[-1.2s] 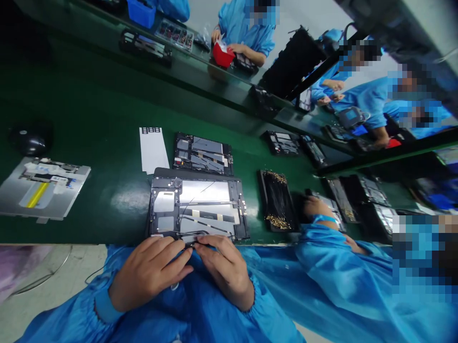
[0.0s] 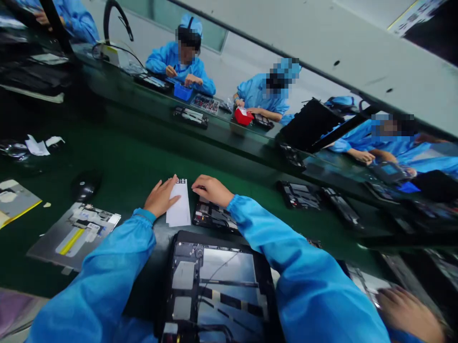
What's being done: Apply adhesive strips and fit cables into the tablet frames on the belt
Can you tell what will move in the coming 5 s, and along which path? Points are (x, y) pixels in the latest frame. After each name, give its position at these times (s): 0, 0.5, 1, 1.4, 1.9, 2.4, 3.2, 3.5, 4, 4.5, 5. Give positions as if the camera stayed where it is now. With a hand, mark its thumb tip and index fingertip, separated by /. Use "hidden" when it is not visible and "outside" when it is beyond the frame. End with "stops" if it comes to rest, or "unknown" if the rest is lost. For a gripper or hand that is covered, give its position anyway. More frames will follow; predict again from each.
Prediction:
black tablet frame with silver panels: (217, 295) (217, 295) (217, 295) (217, 295) (217, 295) (217, 295) (224, 289) (221, 294) (237, 205) (235, 211) (235, 211)
black tablet frame with silver panels: (299, 196) (299, 196) (299, 196) (299, 196) (299, 196) (299, 196) (299, 196) (299, 196) (299, 196) (257, 176) (252, 169)
left hand: (180, 193)/(179, 173) (180, 195)/(177, 174) (183, 194)/(176, 175) outside outside outside (193, 342)/(197, 286) (183, 323)/(182, 272) (216, 217)/(209, 190) (190, 197)/(186, 189) (207, 198)/(200, 186)
right hand: (195, 189)/(192, 191) (185, 177)/(185, 181) (287, 340)/(290, 339) outside outside outside (276, 339)/(282, 316) (273, 342)/(277, 316) (261, 236)/(262, 224) (279, 177)/(280, 179) (275, 180)/(272, 182)

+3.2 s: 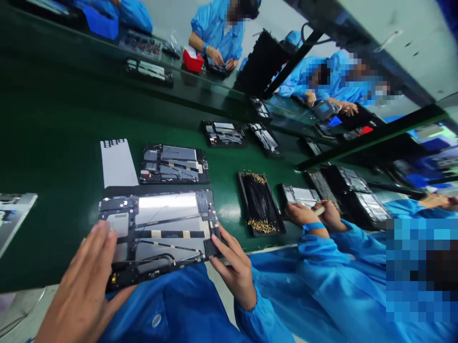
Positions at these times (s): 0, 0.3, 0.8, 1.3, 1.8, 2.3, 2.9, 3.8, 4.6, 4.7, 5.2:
black tablet frame with silver panels: (159, 233) (157, 239) (174, 158) (171, 164) stops
black tablet frame with silver panels: (223, 133) (223, 133) (223, 133) (207, 130) (186, 117) (152, 238) (160, 229) stops
left hand: (130, 284)/(114, 239) (124, 274)/(105, 233) (152, 174)/(143, 149) (121, 162)/(120, 155) (115, 149)/(121, 143) (87, 239)/(98, 222) (110, 165)/(89, 138) (74, 178)/(79, 164) (140, 304)/(142, 288) (141, 306)/(144, 288) (140, 307)/(144, 284)
right hand: (213, 255)/(213, 236) (210, 258)/(209, 238) (203, 182)/(205, 172) (226, 129)/(228, 131) (210, 125)/(210, 129) unknown

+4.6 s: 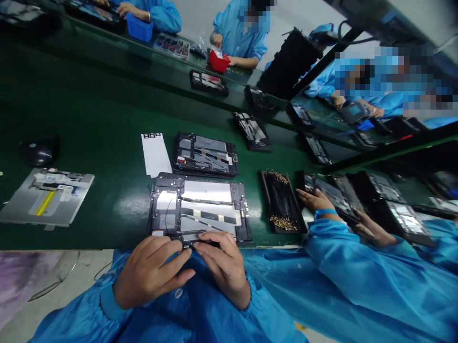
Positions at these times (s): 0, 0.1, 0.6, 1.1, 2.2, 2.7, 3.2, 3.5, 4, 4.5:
left hand: (189, 267)/(190, 254) (191, 268)/(191, 255) (191, 268)/(191, 252) (190, 263)/(191, 249) (147, 152)/(132, 125) (150, 147)/(145, 133) (184, 244)/(196, 225) (229, 257)/(233, 250) (236, 257)/(234, 244) (236, 255)/(233, 242)
right hand: (202, 251)/(193, 245) (203, 251)/(194, 245) (203, 250)/(195, 245) (209, 260)/(201, 249) (145, 144)/(145, 143) (184, 149)/(185, 150) (249, 244)/(243, 242) (243, 245)/(239, 242) (241, 244)/(237, 240) (243, 252)/(243, 241)

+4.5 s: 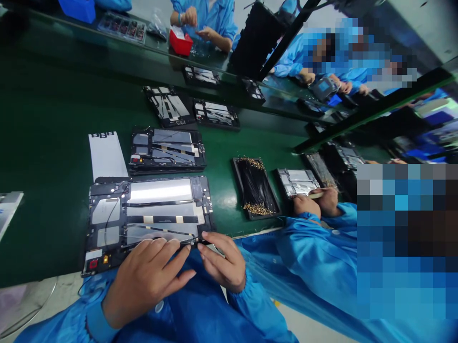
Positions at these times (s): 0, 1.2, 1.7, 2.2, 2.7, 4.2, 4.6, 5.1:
black tablet frame with silver panels: (148, 221) (149, 222) (162, 167) (164, 151) stops
black tablet frame with silver panels: (168, 105) (168, 105) (168, 105) (168, 105) (120, 94) hidden hidden hidden
black tablet frame with silver panels: (215, 114) (215, 114) (215, 114) (215, 114) (177, 105) (72, 268) (155, 226) (157, 216)
left hand: (189, 265)/(189, 249) (113, 263)/(94, 221) (121, 210)/(114, 165) (92, 98)/(92, 102) (106, 88)/(107, 93) unknown
right hand: (205, 256)/(199, 247) (197, 251)/(194, 235) (207, 196)/(206, 178) (209, 123)/(211, 121) (204, 113)/(206, 116) (173, 233)/(189, 184) (200, 199)/(199, 184) (112, 144)/(109, 144)

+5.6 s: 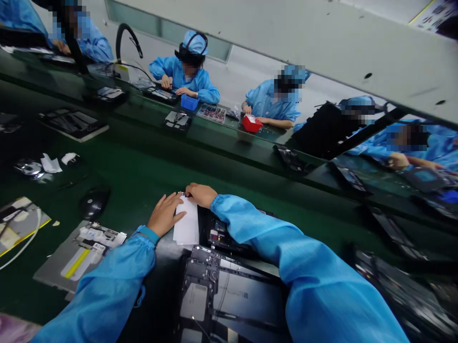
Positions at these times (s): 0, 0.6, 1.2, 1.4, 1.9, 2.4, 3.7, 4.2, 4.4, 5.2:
black tablet frame with silver panels: (230, 303) (230, 303) (230, 303) (230, 303) (230, 303) (242, 324) (234, 329) stops
left hand: (185, 212)/(185, 204) (183, 208)/(183, 200) outside outside outside outside (190, 212)/(189, 205) unknown
right hand: (187, 201)/(188, 196) (280, 315)/(275, 318) outside outside outside outside (203, 188)/(199, 191) outside outside outside

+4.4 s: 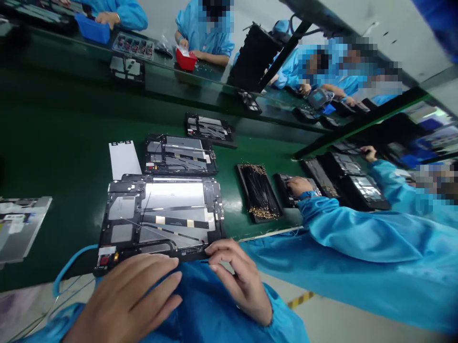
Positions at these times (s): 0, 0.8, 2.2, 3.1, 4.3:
right hand: (214, 263)/(210, 265) (212, 256)/(206, 254) (215, 261)/(213, 253) (213, 255)/(207, 249) (212, 255)/(207, 252)

